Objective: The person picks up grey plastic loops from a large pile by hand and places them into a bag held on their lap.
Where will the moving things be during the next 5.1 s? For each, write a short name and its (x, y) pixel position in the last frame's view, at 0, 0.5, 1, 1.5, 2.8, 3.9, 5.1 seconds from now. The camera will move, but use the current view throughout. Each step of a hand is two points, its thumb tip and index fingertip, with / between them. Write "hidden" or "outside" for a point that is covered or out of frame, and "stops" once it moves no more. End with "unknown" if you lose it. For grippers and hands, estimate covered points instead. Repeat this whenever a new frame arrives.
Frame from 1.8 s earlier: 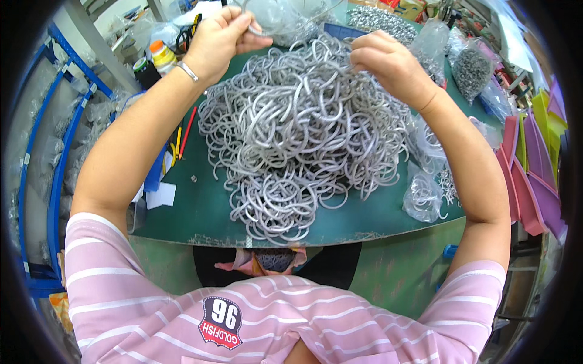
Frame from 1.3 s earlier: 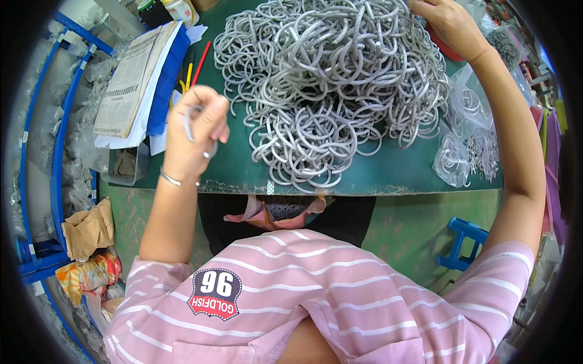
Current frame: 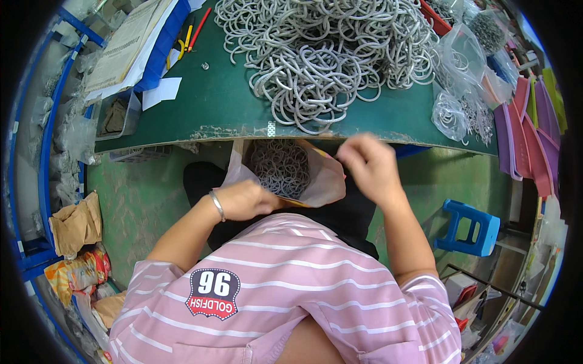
tangled clump of grey loops: (308, 91) (309, 83) (311, 84) (305, 80) (305, 68) (311, 86) (311, 86)
bunch of grey plastic loops: hidden hidden hidden hidden hidden (246, 103) (229, 108)
grey plastic loop: hidden hidden hidden hidden (340, 45) (426, 104) hidden
left hand: (268, 212)/(272, 209) (281, 75)/(274, 71) (303, 200)/(301, 179) (318, 165)/(319, 146) (260, 44)/(254, 40) (241, 101)/(236, 100) (222, 118)/(221, 115)
right hand: (343, 151)/(346, 148) (337, 72)/(346, 78) (347, 61)/(358, 74) (343, 57)/(351, 69) (343, 45)/(348, 52) (435, 104)/(427, 107) (346, 123)/(349, 120)

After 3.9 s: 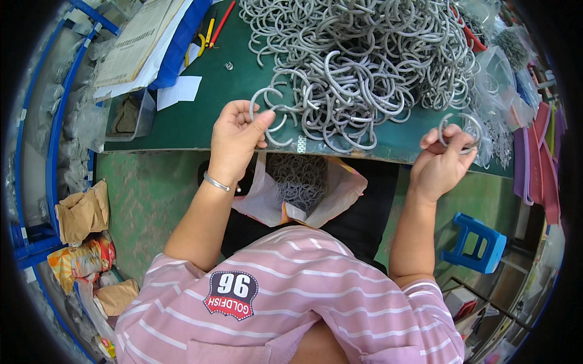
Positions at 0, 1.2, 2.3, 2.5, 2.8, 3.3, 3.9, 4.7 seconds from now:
bunch of grey plastic loops: (270, 114) (252, 121) (229, 159) (273, 193) hidden hidden hidden hidden
bunch of grey plastic loops: hidden (364, 139) (373, 131) (373, 131) (371, 130) (414, 129) (403, 142) (393, 147)
grey plastic loop: hidden hidden hidden hidden hidden (350, 152) (320, 128) (322, 138)
left hand: (264, 112)/(259, 108) (245, 132)/(243, 127) (257, 152)/(264, 146) (286, 196)/(290, 192) (305, 191)/(311, 179) (337, 161)/(342, 158) (307, 137)/(307, 128) (310, 145)/(310, 140)
right hand: (467, 133)/(459, 134) (376, 143)/(380, 140) (389, 143)/(385, 142) (383, 143)/(380, 141) (386, 142)/(380, 140) (431, 137)/(423, 135) (418, 144)/(411, 142) (404, 139)/(403, 133)

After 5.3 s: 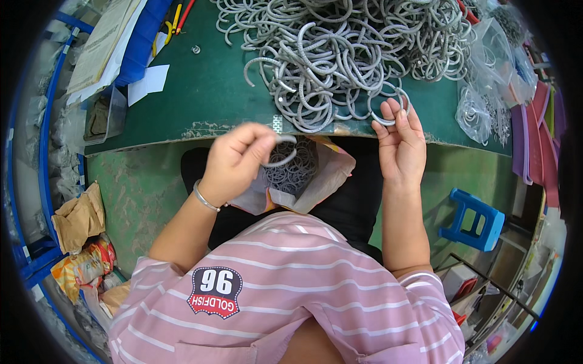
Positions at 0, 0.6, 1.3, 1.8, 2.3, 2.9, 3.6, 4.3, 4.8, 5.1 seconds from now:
tangled clump of grey loops: (317, 77) (317, 72) (327, 61) (311, 71) (315, 74) (318, 77) (308, 78) (308, 66) (303, 72) (296, 74)
bunch of grey plastic loops: (388, 106) (388, 110) (312, 169) hidden hidden hidden hidden hidden hidden hidden
grey plastic loop: hidden hidden hidden hidden (378, 96) (394, 94) (367, 147) hidden hidden hidden
grey plastic loop: hidden hidden hidden hidden hidden hidden hidden (301, 111) (288, 109) (263, 89)
left hand: (271, 141)/(277, 143) (295, 141)/(309, 129) (315, 84)/(321, 64) (292, 131)/(290, 125) (282, 101)/(285, 94) (273, 85)/(276, 85) (289, 126)/(276, 123) (275, 105)/(273, 103) (262, 109)/(260, 105) (249, 108)/(245, 96)
right hand: (400, 111)/(399, 95) (401, 102)/(392, 99) (322, 176)/(318, 158) (363, 118)/(364, 113) (390, 109)/(386, 110) (407, 95)/(403, 95) (380, 135)/(376, 136) (349, 104)/(357, 103) (338, 111)/(344, 110) (327, 92)/(341, 104)

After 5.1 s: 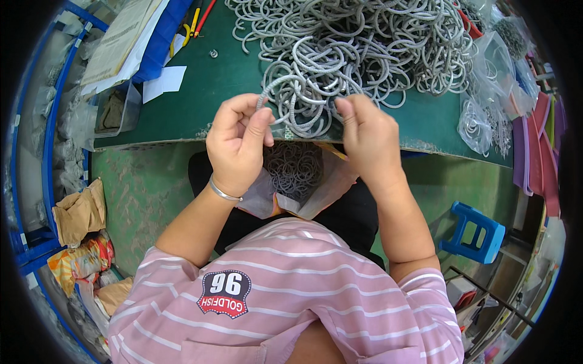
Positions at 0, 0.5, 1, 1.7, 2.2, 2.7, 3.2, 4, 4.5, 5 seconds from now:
tangled clump of grey loops: (312, 84) (316, 88) (316, 89) (323, 86) (331, 76) (311, 82) stops
grey plastic loop: (281, 96) (289, 124) (279, 120) hidden hidden hidden hidden hidden hidden hidden
bunch of grey plastic loops: hidden hidden hidden (402, 106) (362, 133) (355, 134) (346, 140) (395, 138) (294, 184) hidden
bunch of grey plastic loops: hidden hidden hidden hidden (302, 85) (282, 82) (260, 123) (259, 119) (255, 122) (271, 152)
left hand: (266, 112)/(263, 101) (268, 135)/(270, 125) (262, 131)/(256, 127) (307, 152)/(312, 131) (296, 76)/(284, 74) (267, 66)/(257, 74) (247, 131)/(248, 128) (239, 116)/(248, 110) (229, 115)/(243, 111) (251, 152)/(261, 156)
right hand: (339, 102)/(351, 114) (351, 111)/(352, 117) (368, 107)/(360, 113) (429, 96)/(417, 103) (403, 115)/(397, 114) (367, 123)/(382, 119) (359, 145)/(369, 140) (405, 135)/(411, 144) (309, 184)/(306, 169) (296, 171)/(290, 157)

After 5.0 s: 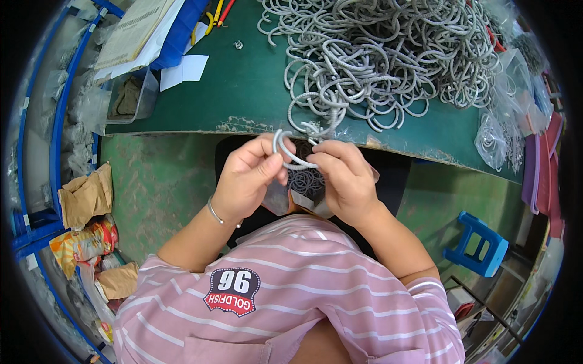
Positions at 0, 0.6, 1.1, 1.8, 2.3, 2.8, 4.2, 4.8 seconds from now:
tangled clump of grey loops: (335, 84) (335, 84) (346, 66) (341, 77) (334, 87) (342, 97) (342, 97) (337, 85)
bunch of grey plastic loops: hidden hidden hidden (316, 103) (325, 103) (323, 170) hidden hidden
grey plastic loop: hidden hidden hidden hidden hidden hidden (372, 133) (350, 103)
left hand: (273, 150)/(283, 155) (293, 116)/(293, 105) (310, 91)/(307, 85) (300, 118)/(295, 115) (291, 110)/(291, 102) (300, 172)/(307, 162) (328, 145)/(332, 136) (313, 113)/(309, 108)
right hand: (316, 172)/(312, 158) (344, 145)/(357, 137) (370, 99)/(380, 103) (347, 114)/(344, 105) (359, 108)/(356, 108) (351, 165)/(348, 149) (383, 142)/(383, 135) (353, 116)/(351, 107)

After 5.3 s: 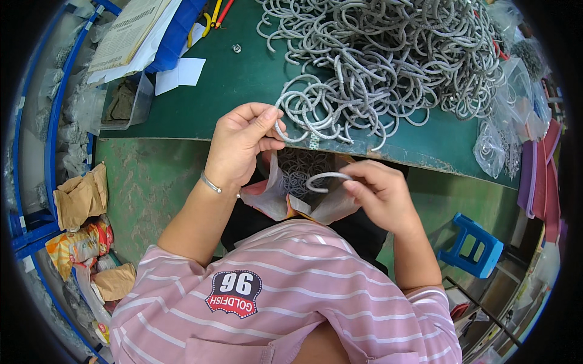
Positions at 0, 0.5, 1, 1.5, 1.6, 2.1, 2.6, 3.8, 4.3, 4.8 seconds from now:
tangled clump of grey loops: (328, 109) (328, 109) (328, 109) (340, 104) (337, 101) (331, 105) (345, 103) stops
bunch of grey plastic loops: (296, 116) (295, 116) (307, 120) (325, 119) (322, 113) (325, 108) (317, 139) (363, 169) (352, 178) hidden
left hand: (269, 107)/(278, 112) (267, 111)/(286, 105) (296, 133)/(304, 131) (303, 123)/(302, 122) (302, 120)/(303, 116) (283, 112)/(286, 106) (288, 104)/(289, 104) (295, 189)/(309, 175) (335, 196)/(342, 173) (299, 201)/(300, 175)
right hand: (347, 185)/(344, 174) (342, 137)/(344, 126) (309, 149)/(315, 136) (346, 137)/(346, 134) (343, 132)/(343, 125) (361, 127)/(359, 122) (356, 169)/(356, 162) (379, 162)/(370, 147) (379, 165)/(367, 153) (525, 121)/(518, 111)

